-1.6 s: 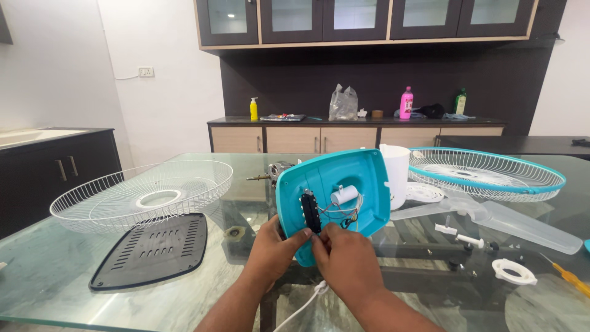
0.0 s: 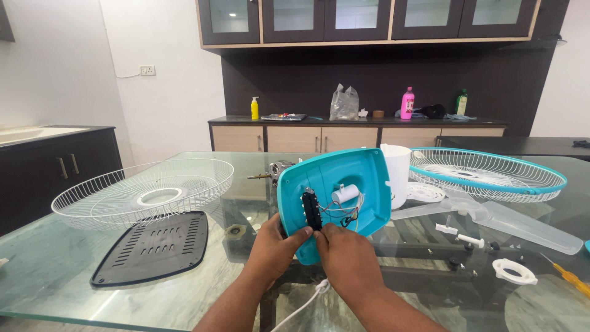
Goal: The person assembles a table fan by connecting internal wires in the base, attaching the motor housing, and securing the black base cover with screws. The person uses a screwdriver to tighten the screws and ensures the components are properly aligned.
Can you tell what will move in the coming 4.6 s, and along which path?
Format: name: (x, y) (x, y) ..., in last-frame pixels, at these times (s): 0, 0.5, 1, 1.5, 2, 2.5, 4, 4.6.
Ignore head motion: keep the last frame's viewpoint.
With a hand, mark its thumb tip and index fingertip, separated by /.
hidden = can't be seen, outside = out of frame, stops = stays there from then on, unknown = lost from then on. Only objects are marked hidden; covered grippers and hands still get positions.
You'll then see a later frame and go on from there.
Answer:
yellow screwdriver: (569, 277) (569, 277) (569, 277) (558, 270) (388, 259) (355, 255) (337, 251) (342, 250)
right hand: (317, 234)/(326, 245) (318, 241)/(326, 246) (366, 223)/(366, 223) (561, 280)/(578, 286) (381, 263)/(386, 249) (347, 257)/(348, 242) (337, 258)/(344, 256) (339, 254)/(344, 260)

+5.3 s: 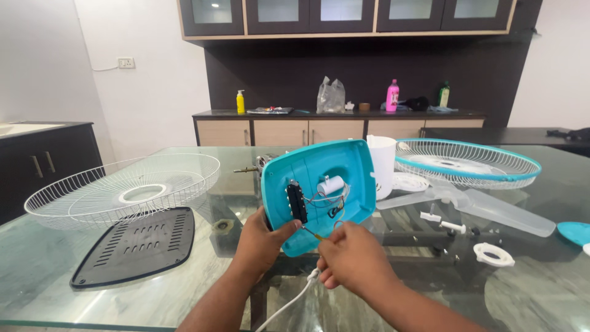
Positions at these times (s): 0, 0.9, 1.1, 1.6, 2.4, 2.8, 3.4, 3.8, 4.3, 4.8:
right hand: (324, 245)/(330, 254) (325, 242)/(333, 241) (321, 247)/(332, 246) (324, 246)/(334, 245) (329, 240)/(333, 252) (325, 248)/(334, 249) (319, 245)/(327, 240) (325, 233)/(324, 246) (321, 246)/(329, 244) (324, 238)/(321, 250)

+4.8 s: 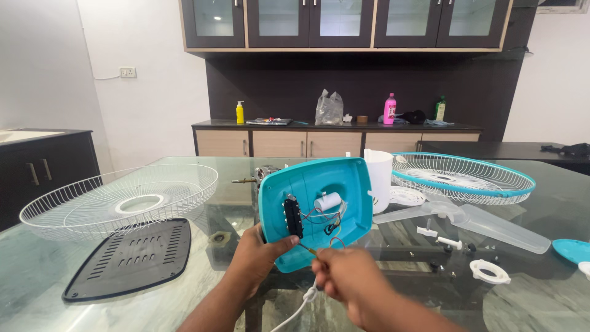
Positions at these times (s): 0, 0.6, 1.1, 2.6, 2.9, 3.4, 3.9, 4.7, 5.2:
yellow screwdriver: (313, 252) (312, 251) (310, 252) (303, 245) (301, 244) (307, 247) (300, 244) (309, 248) (301, 246)
left hand: (295, 240)/(293, 232) (290, 230)/(290, 225) stops
right hand: (321, 252)/(318, 264) (317, 264)/(324, 260) (315, 252)/(314, 263) (320, 262)/(315, 255) (316, 264)/(315, 257) (315, 250)/(316, 256) (324, 266)/(312, 251) (313, 257)/(311, 260) (305, 252)/(313, 261)

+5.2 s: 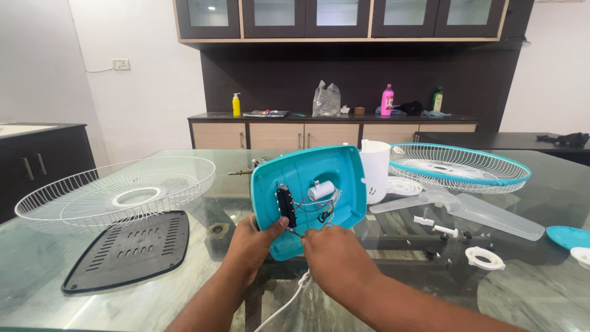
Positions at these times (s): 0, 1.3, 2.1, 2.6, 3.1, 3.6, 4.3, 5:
yellow screwdriver: (300, 236) (298, 235) (314, 245) (533, 220) (529, 250) (523, 250) stops
left hand: (285, 219)/(287, 220) (284, 220)/(284, 219) (282, 219)/(282, 217) (289, 228)/(282, 215) (289, 227)/(282, 215) (287, 226)/(281, 214) (223, 196)/(255, 198) (237, 183)/(265, 184)
right hand: (303, 242)/(311, 250) (303, 233)/(311, 252) (323, 238)/(317, 257) (525, 221)/(534, 214) (527, 253)/(535, 246) (533, 243)/(542, 238) (434, 208)/(448, 192) (338, 217)/(370, 188)

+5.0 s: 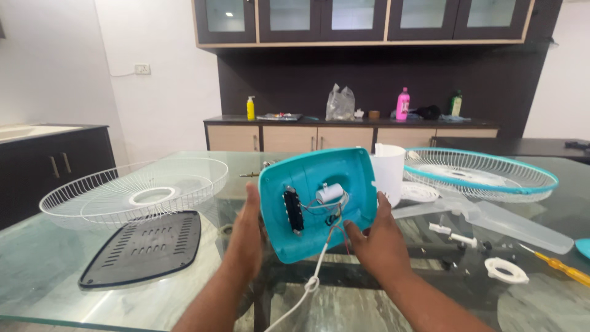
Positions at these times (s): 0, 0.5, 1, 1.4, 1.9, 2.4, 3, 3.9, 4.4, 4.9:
teal table fan body: (318, 202) (327, 210) (286, 212) (273, 201) (307, 197) (296, 219) (306, 226) (322, 226) (330, 224) (323, 244)
white power cord: (313, 284) (313, 284) (313, 284) (313, 284) (313, 284) (313, 284) (313, 284) (313, 284) (242, 221) (267, 212)
left hand: (248, 185)/(277, 187) (275, 158)/(287, 176) (262, 150)/(286, 167) (251, 134)/(268, 146) (246, 86)/(252, 89) (287, 93)/(279, 85) (316, 93)/(307, 88) (290, 272)/(266, 235) (233, 224)/(227, 227) (263, 207)/(262, 207)
right hand: (350, 222)/(384, 193) (389, 208)/(385, 209) (335, 138)/(368, 128) (340, 128)/(364, 130) (377, 167)/(391, 161) (333, 205)/(327, 215) (327, 214)/(347, 227) (306, 186)/(322, 184) (324, 176)/(331, 180) (303, 200)/(317, 192)

